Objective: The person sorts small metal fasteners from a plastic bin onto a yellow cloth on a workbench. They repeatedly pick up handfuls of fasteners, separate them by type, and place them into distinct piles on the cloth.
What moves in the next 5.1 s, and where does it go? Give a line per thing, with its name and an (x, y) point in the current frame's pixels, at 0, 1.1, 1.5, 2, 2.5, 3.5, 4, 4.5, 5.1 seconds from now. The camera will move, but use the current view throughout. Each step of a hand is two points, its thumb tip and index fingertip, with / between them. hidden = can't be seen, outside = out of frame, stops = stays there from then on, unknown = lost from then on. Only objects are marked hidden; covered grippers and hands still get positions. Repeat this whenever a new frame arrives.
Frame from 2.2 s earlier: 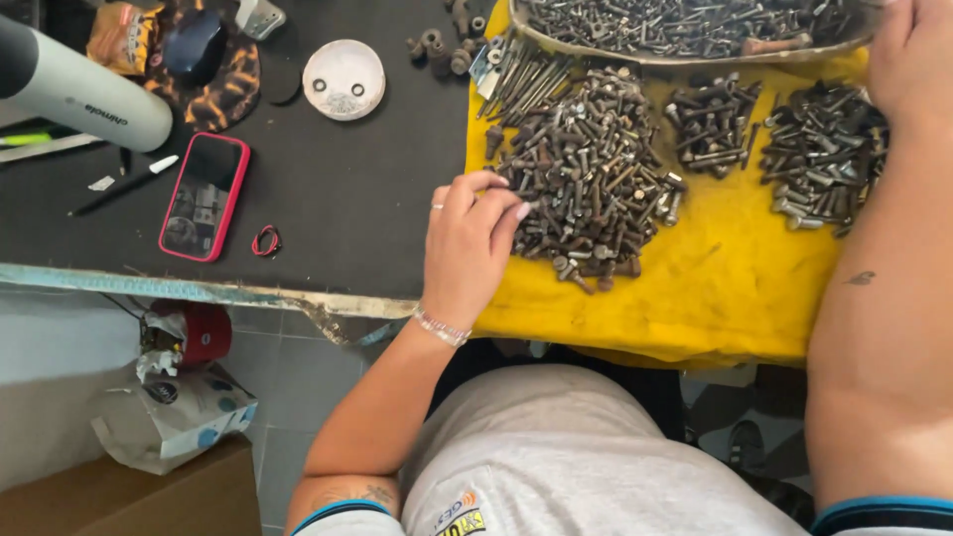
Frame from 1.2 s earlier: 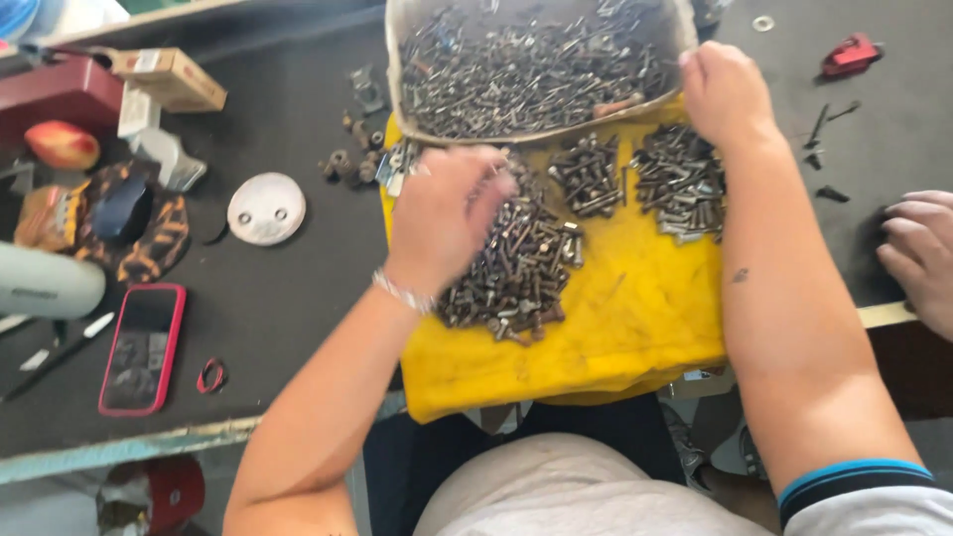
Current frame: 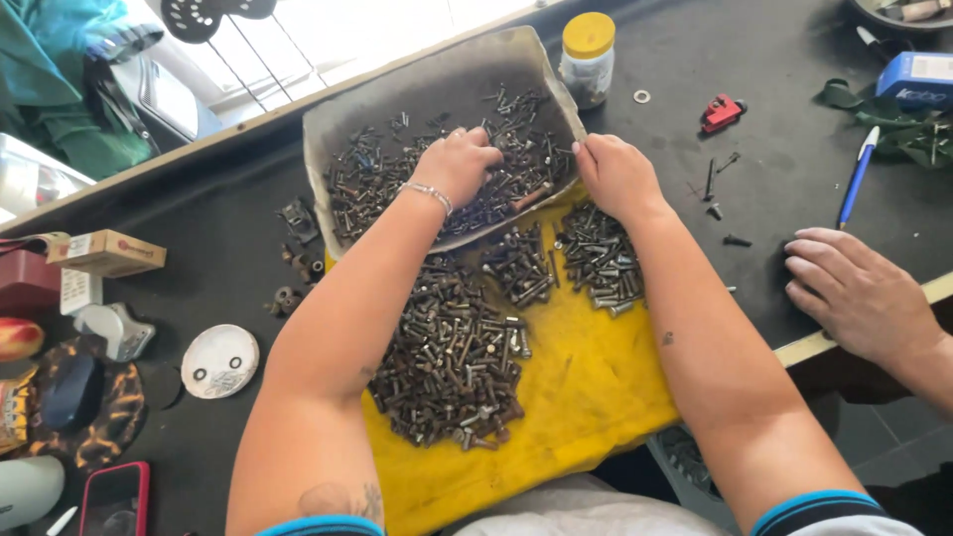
short silver bolt: hidden (498, 180) (473, 250) (403, 419) hidden hidden hidden hidden hidden
left hand: (484, 179)/(491, 166) (493, 197)/(501, 168) (474, 260)/(479, 239) (408, 423)/(403, 400) (383, 398)/(374, 369) (367, 281)/(372, 265) stops

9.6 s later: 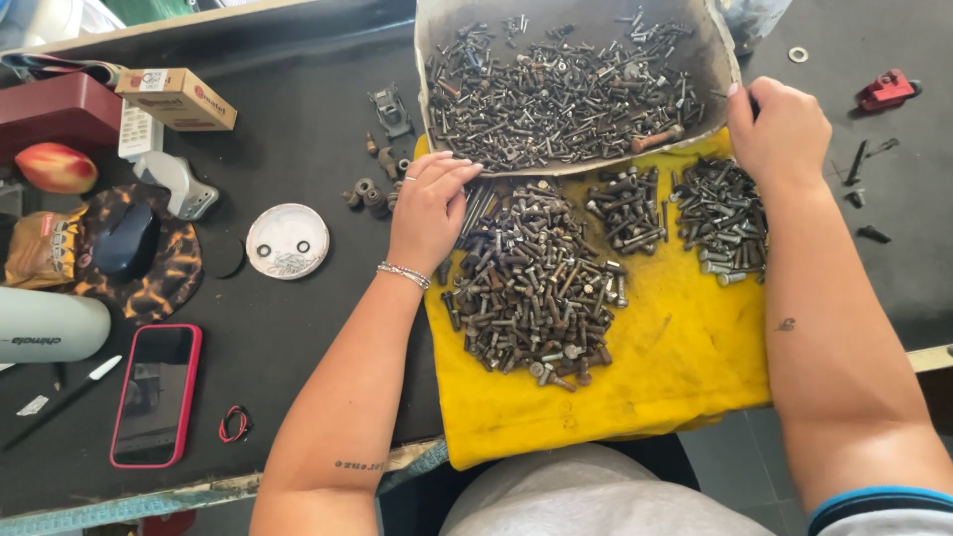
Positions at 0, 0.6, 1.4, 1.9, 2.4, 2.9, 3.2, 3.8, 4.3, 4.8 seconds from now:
small steel bolt: hidden hidden hidden hidden hidden (584, 223) (571, 279) hidden hidden hidden
right hand: (739, 88)/(761, 127) (609, 146)/(608, 133) (518, 133)/(517, 122) (519, 134)/(517, 121) (517, 133)/(522, 121) (582, 226)/(583, 214) (581, 282)/(569, 273) (610, 198)/(607, 191) (635, 171)/(632, 164) (630, 178)/(628, 168)

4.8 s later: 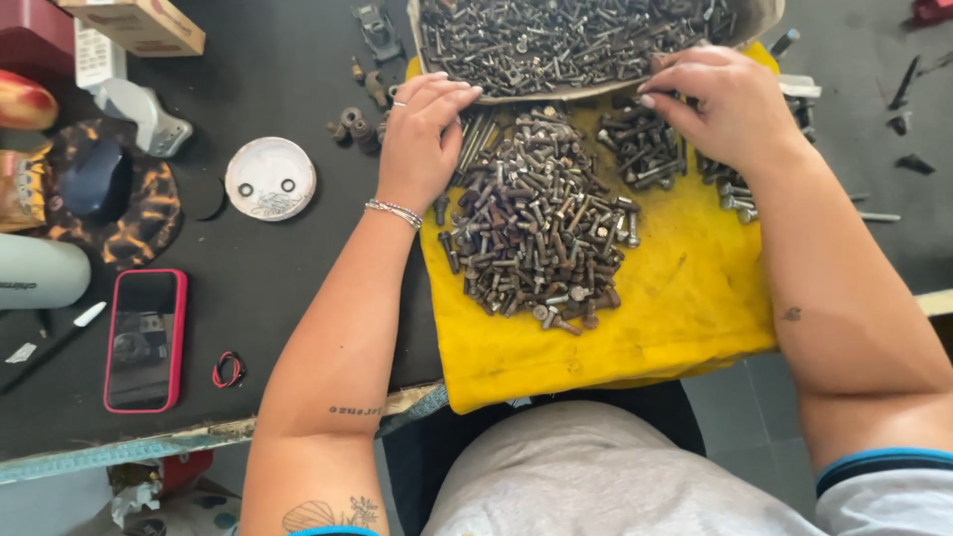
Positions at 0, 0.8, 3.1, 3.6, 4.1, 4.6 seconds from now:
left hand: (450, 113)/(479, 91) (455, 115)/(478, 90) (483, 102)/(482, 81) (458, 162)/(461, 142) (449, 164)/(455, 145) (447, 164)/(454, 143)
right hand: (648, 102)/(646, 91) (651, 85)/(652, 79) (758, 10)/(762, 11) (731, 28)/(736, 24) (735, 30)/(740, 23) (703, 49)/(707, 45)

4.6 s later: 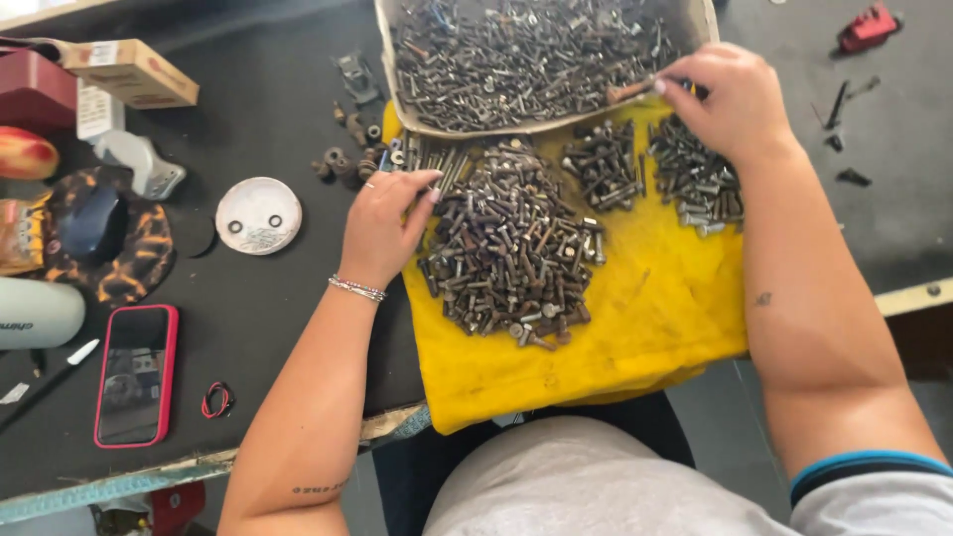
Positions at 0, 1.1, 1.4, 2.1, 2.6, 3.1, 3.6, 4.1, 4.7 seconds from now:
small dark bolt: hidden hidden hidden hidden hidden hidden hidden (546, 15) (576, 18)
right hand: (662, 82)/(665, 78) (640, 100)/(642, 92) (640, 100)/(639, 92) (635, 100)/(637, 92) (636, 99)/(638, 92) (634, 100)/(632, 88) (585, 30)/(557, 25) (549, 20)/(553, 15) (574, 20)/(584, 18)

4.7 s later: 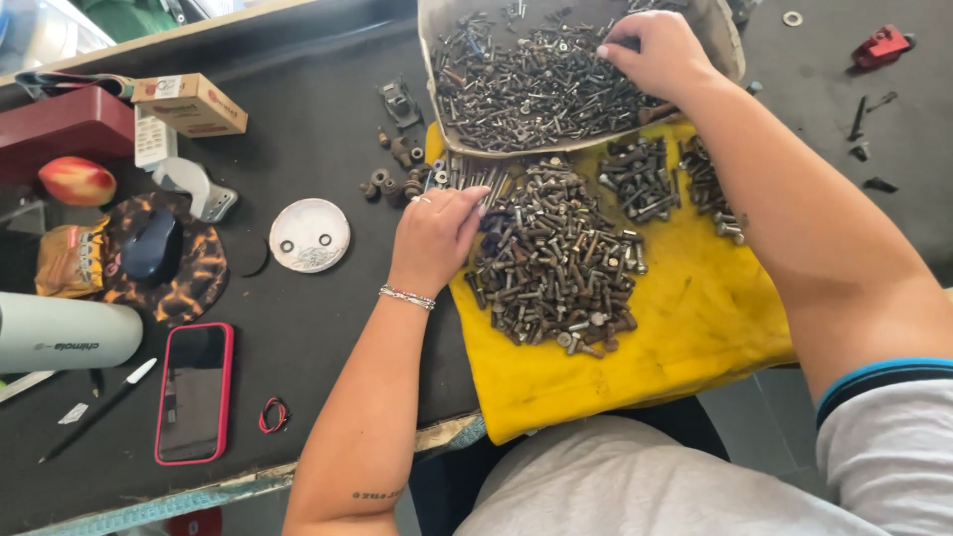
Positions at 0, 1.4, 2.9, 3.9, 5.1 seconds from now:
small dark bolt: (603, 45) (647, 161) hidden hidden hidden
right hand: (602, 47)/(610, 45) (654, 170)/(664, 154) (723, 96)/(712, 91) (708, 109)/(695, 100) (707, 110)/(696, 100)

